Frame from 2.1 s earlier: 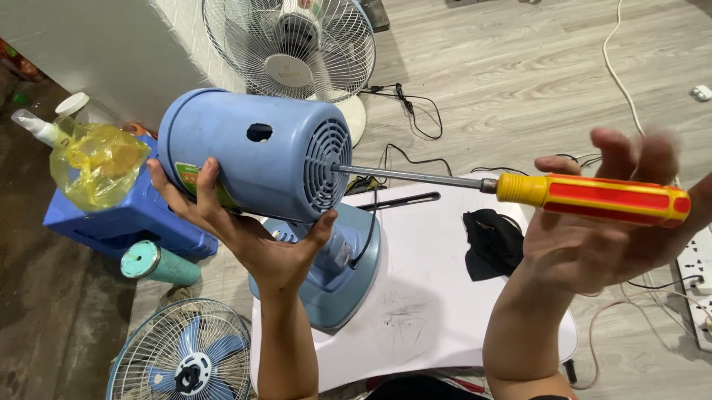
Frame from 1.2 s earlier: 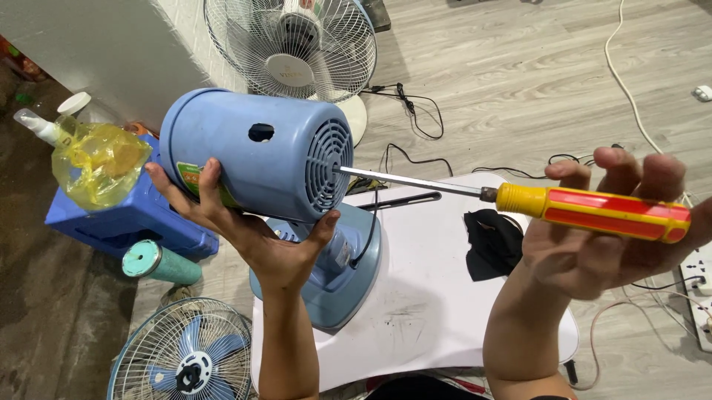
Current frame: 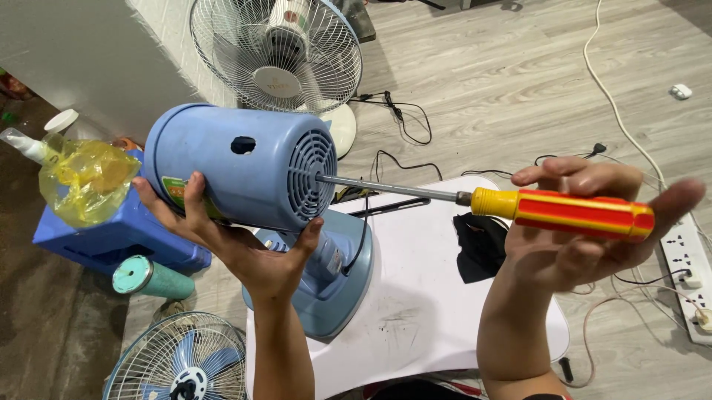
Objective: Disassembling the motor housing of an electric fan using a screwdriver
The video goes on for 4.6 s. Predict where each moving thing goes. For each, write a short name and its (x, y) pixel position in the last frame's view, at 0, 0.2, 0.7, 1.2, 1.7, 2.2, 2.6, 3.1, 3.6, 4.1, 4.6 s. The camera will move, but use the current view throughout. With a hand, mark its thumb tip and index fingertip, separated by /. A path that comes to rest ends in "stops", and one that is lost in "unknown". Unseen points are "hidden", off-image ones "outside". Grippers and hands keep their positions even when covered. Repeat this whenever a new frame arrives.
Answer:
red and yellow screwdriver: (492, 202) (494, 200) (498, 206) (499, 208) (516, 197) (515, 188) (516, 190) (642, 224) (640, 283) (521, 252) (464, 263)
blue fan motor cover: (244, 168) (245, 166) (245, 165) (247, 167) (253, 168) (254, 169) (252, 169) (341, 185) (424, 260) (390, 288) (412, 258)
left hand: (316, 215)/(202, 182) (317, 214)/(201, 180) (320, 212)/(202, 181) (338, 216)/(209, 179) (310, 193)/(229, 178) (311, 192)/(227, 177) (311, 194)/(231, 184) (372, 214)/(353, 216) (439, 297)/(406, 245) (413, 328)/(375, 273) (424, 278)/(444, 259)
right hand: (588, 251)/(683, 200) (586, 254)/(681, 204) (592, 262)/(689, 211) (578, 264)/(680, 227) (572, 241)/(628, 184) (592, 220)/(634, 179) (600, 215)/(638, 187) (691, 230)/(667, 211) (707, 296)/(687, 269) (547, 267)/(575, 261) (467, 279)/(478, 283)

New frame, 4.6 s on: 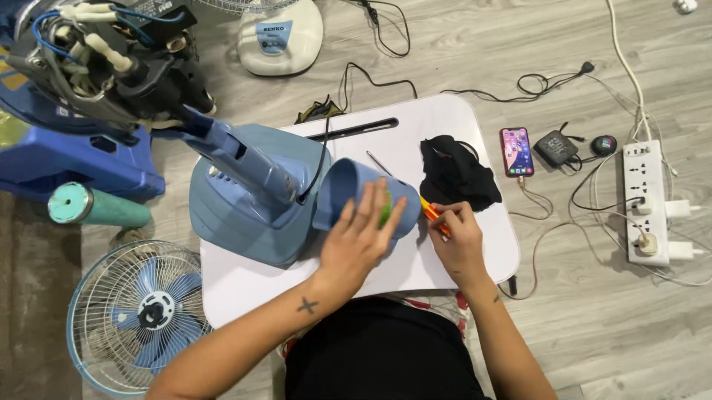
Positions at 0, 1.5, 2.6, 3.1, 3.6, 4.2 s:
red and yellow screwdriver: (425, 207) hidden (399, 200) stops
blue fan motor cover: (369, 200) (360, 219) (174, 57) (163, 63) (159, 60) (132, 75)
left hand: (381, 221)/(402, 202) (327, 275)/(287, 251) (188, 156)/(62, 95) (185, 150)/(82, 97) (219, 170)/(83, 110) (258, 135)/(51, 154)
right hand: (427, 222)/(437, 227) (386, 276)/(427, 184) (230, 153)/outside (206, 160)/outside (226, 165)/outside (384, 242)/(376, 202)

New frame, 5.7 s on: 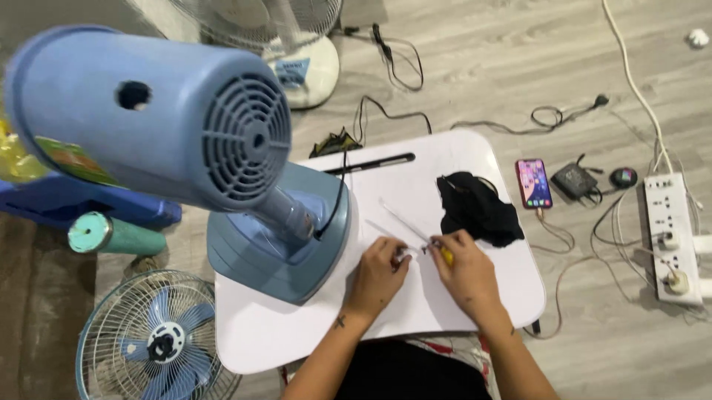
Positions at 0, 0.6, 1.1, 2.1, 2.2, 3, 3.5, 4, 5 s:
red and yellow screwdriver: (441, 251) (460, 243) (425, 264) (422, 269) (423, 266) (438, 225) (454, 203) (450, 254) (425, 260)
blue fan motor cover: (156, 120) (156, 120) (156, 120) (156, 120) (156, 120) (156, 120) (156, 120) (156, 120) (73, 66)
blue table fan body: (278, 217) (278, 217) (278, 217) (278, 217) (278, 217) (278, 217) (278, 217) (280, 214) (308, 145)
small screw: hidden hidden (362, 214) (344, 206) (336, 197) (279, 201) (340, 171) (362, 260) (342, 259)
left hand: (407, 261)/(404, 250) (413, 254)/(406, 247) (354, 213)/(362, 213) (344, 208)/(358, 206) (337, 200)/(350, 196) (220, 261)/(198, 261) (257, 209)/(231, 196) (246, 218)/(186, 187) (250, 120)/(157, 136)
right hand: (433, 249)/(433, 242) (454, 256)/(451, 229) (420, 274)/(408, 248) (420, 284)/(422, 252) (439, 291)/(436, 257) (488, 238)/(478, 217) (482, 225)/(501, 213) (478, 258)/(484, 249) (450, 275)/(443, 264)

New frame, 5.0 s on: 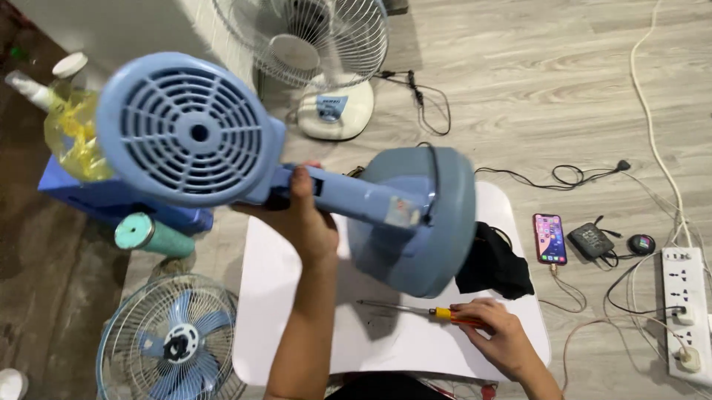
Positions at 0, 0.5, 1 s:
blue fan motor cover: (189, 131) (230, 160) (269, 200)
blue table fan body: (350, 200) (407, 204) (423, 191)
small screw: (360, 301) (315, 313) (315, 313)
left hand: (305, 174)/(224, 175) (329, 183)/(289, 185) (370, 245)/(355, 232)
right hand: (461, 331)/(454, 318) (489, 300)/(533, 296) (529, 255)/(578, 248)

